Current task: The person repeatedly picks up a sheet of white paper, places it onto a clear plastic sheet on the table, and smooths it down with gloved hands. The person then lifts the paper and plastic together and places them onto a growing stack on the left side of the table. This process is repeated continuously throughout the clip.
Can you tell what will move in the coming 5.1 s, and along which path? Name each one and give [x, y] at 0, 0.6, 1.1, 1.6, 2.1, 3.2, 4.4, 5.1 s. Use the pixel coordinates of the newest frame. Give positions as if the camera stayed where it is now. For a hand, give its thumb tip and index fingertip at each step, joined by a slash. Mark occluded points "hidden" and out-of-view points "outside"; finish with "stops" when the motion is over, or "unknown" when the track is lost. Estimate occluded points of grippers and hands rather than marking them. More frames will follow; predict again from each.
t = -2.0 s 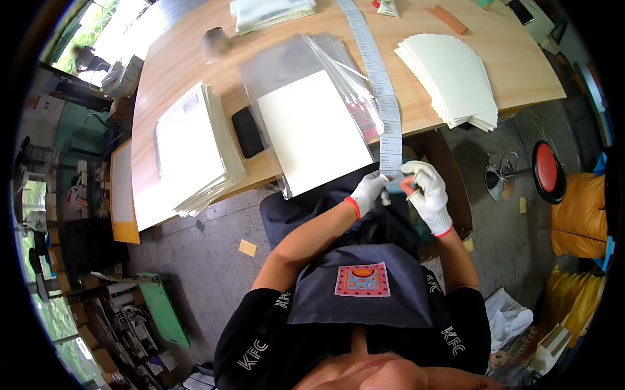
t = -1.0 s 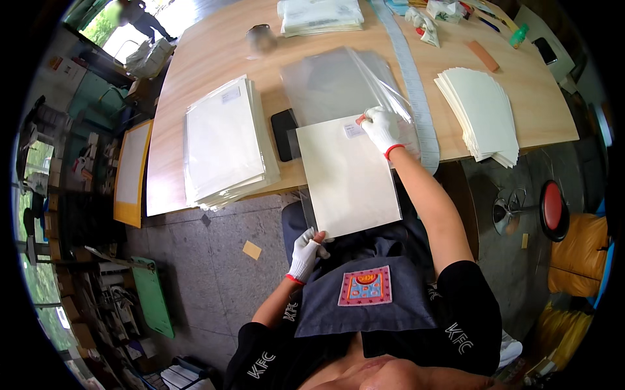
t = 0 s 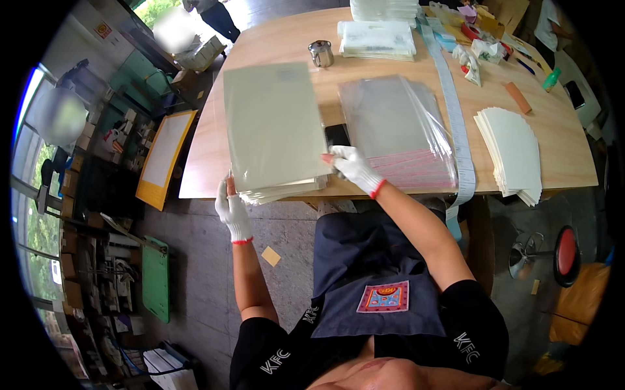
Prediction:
white paper sheet in clear sleeve: [275, 127] [276, 141] stops
white paper sheet: hidden [520, 153] [517, 153] [512, 175] [454, 199] [422, 182] [384, 156] [387, 158]
clear plastic sleeve: hidden hidden hidden [396, 132] [391, 119] [380, 125] [384, 159] [386, 162]
small printed label: [346, 127] [285, 101] stops
left hand: [229, 183]/[235, 176] [274, 238]/[268, 229] [309, 227]/[308, 216] [360, 198]/[364, 183] [368, 162]/[376, 151] [387, 178]/[388, 177] [354, 219]/[359, 224] [359, 214]/[364, 220]
right hand: [325, 159]/[325, 162] [493, 193]/[492, 186] [517, 185]/[513, 183] [521, 208]/[521, 206] [499, 220]/[489, 212] [454, 215]/[448, 212] [368, 225]/[373, 221] [420, 214]/[417, 212]

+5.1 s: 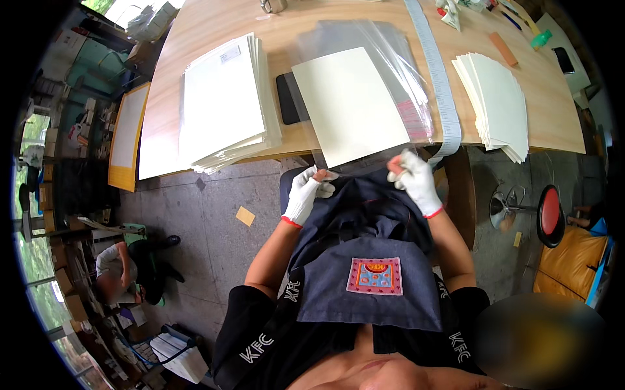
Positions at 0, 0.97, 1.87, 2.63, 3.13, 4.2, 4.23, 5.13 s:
white paper sheet: [351, 105] [357, 107] [349, 113] [354, 109] [354, 109] [352, 142] [353, 141] [273, 91]
clear plastic sleeve: [351, 109] [357, 111] [347, 113] [352, 108] [352, 108] [350, 142] [351, 141] [273, 91]
long strip of labels: [437, 70] [437, 70] [437, 70] [444, 80] [450, 81] [436, 56] stops
small printed label: hidden hidden hidden hidden [456, 193] [364, 100] [366, 97] [289, 63]
left hand: [322, 169]/[329, 175] [317, 171]/[323, 177] [309, 168]/[304, 171] [343, 174]/[347, 169] [440, 180]/[440, 180] [319, 197]/[320, 198] [319, 197]/[321, 198] [236, 165]/[232, 149]
right hand: [393, 168]/[389, 166] [459, 216]/[464, 216] [395, 160]/[401, 162] [439, 164]/[440, 158] [452, 200]/[459, 195] [376, 90]/[377, 92] [375, 89]/[376, 91] [339, 135]/[338, 142]

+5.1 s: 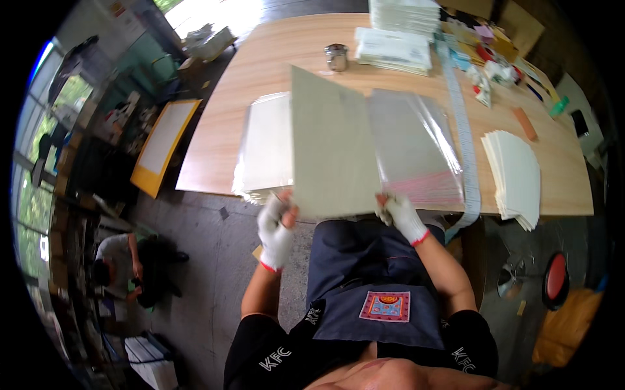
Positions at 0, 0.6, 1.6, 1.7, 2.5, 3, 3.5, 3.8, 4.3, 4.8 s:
white paper sheet: [332, 148] [280, 137] stops
white paper sheet: [518, 174] [518, 174] [524, 170] [521, 162] [448, 212] [436, 204] [417, 181] [407, 170] stops
clear plastic sleeve: [332, 148] [280, 137] stops
clear plastic sleeve: hidden [404, 146] [404, 146] [397, 146] [400, 136] [402, 140] [406, 166] [402, 169] [403, 173] [401, 177]
small printed label: [344, 125] [295, 96] stops
left hand: [293, 206]/[290, 191] [222, 202]/[216, 194] [384, 194]/[389, 177] [380, 187]/[385, 171] [380, 181]/[384, 177] [388, 186]/[376, 171] [395, 242]/[397, 243] [375, 229]/[376, 231] [368, 228]/[371, 233] [356, 225]/[360, 232]
right hand: [379, 196]/[376, 203] [381, 179]/[377, 182] [528, 195]/[527, 194] [529, 190]/[528, 190] [474, 247]/[471, 238] [459, 241]/[454, 238] [428, 238]/[425, 227] [415, 237]/[404, 234] [378, 232]/[383, 229] [473, 277]/[475, 279]

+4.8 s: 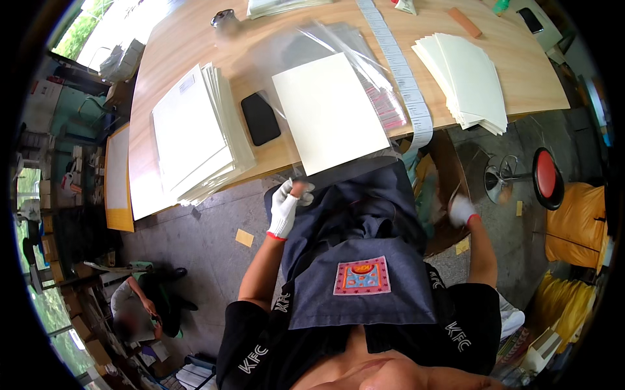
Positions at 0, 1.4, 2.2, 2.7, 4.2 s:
white paper sheet: [330, 112] [318, 120] [318, 120] [327, 155] [187, 133]
clear plastic sleeve: [329, 116] [315, 119] [315, 119] [324, 155] [187, 133]
long strip of labels: [398, 66] [408, 73] [406, 52] stops
small printed label: hidden [417, 160] [415, 161] [336, 107] [196, 87]
left hand: [297, 183]/[306, 188] [365, 176]/[369, 171] [329, 171]/[332, 172] [300, 208]/[304, 210] [198, 218]/[192, 213]
right hand: [455, 195]/[458, 197] [422, 158]/[426, 156] [422, 161]/[424, 159] [345, 99]/[345, 99] [383, 118]/[377, 110]

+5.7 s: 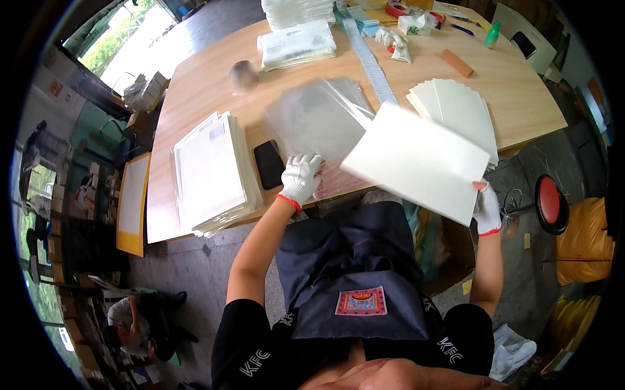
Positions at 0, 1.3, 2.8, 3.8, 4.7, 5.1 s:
white paper sheet: [418, 161] [352, 177] [330, 161] [323, 166] stops
clear plastic sleeve: [314, 130] [321, 140] [329, 164] [322, 166] stops
long strip of labels: [372, 68] [372, 68] [372, 68] [372, 68] [392, 118] [391, 111]
left hand: [318, 178]/[319, 164] [337, 205]/[339, 201] [303, 225]/[308, 227] [295, 214]/[293, 214] [390, 212]/[393, 209] [399, 211]/[400, 212]
right hand: [474, 181]/[464, 171] [396, 206]/[391, 203] [457, 226]/[461, 227] [376, 187]/[382, 187] [415, 221]/[418, 210] [418, 227]/[425, 223]

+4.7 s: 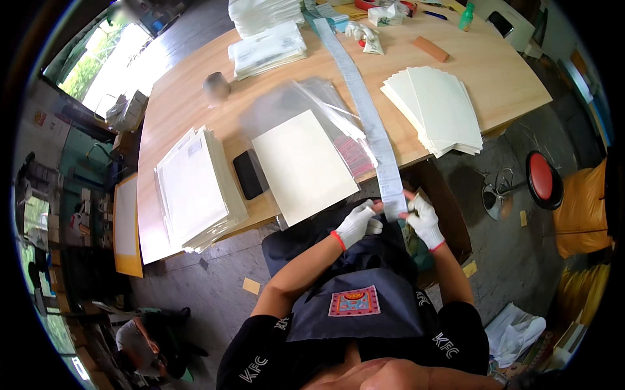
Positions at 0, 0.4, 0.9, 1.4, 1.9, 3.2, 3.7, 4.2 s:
white paper sheet: [305, 167] [305, 167] [307, 182] [315, 200] [286, 195] [190, 187] stops
white paper sheet: hidden hidden hidden hidden [428, 107] [447, 109] [446, 86] [372, 203]
clear plastic sleeve: [303, 167] [303, 167] [305, 182] [313, 201] [286, 195] [190, 187] stops
long strip of labels: [368, 112] [366, 106] [364, 95] stops
small printed label: [394, 209] [394, 209] [344, 201] [318, 156] hidden [193, 148] stops
left hand: [375, 208]/[379, 204] [385, 206]/[386, 206] [287, 239]/[290, 242] [295, 256]/[298, 259] [267, 252]/[267, 243] [256, 251]/[249, 240] [302, 194]/[297, 179] [296, 180]/[292, 165]
right hand: [402, 214]/[404, 202] [405, 221]/[410, 217] [354, 191]/[352, 191] [322, 144]/[324, 138] [335, 229]/[341, 235] [464, 150]/[473, 147] [457, 117]/[454, 116] [433, 196]/[420, 197]

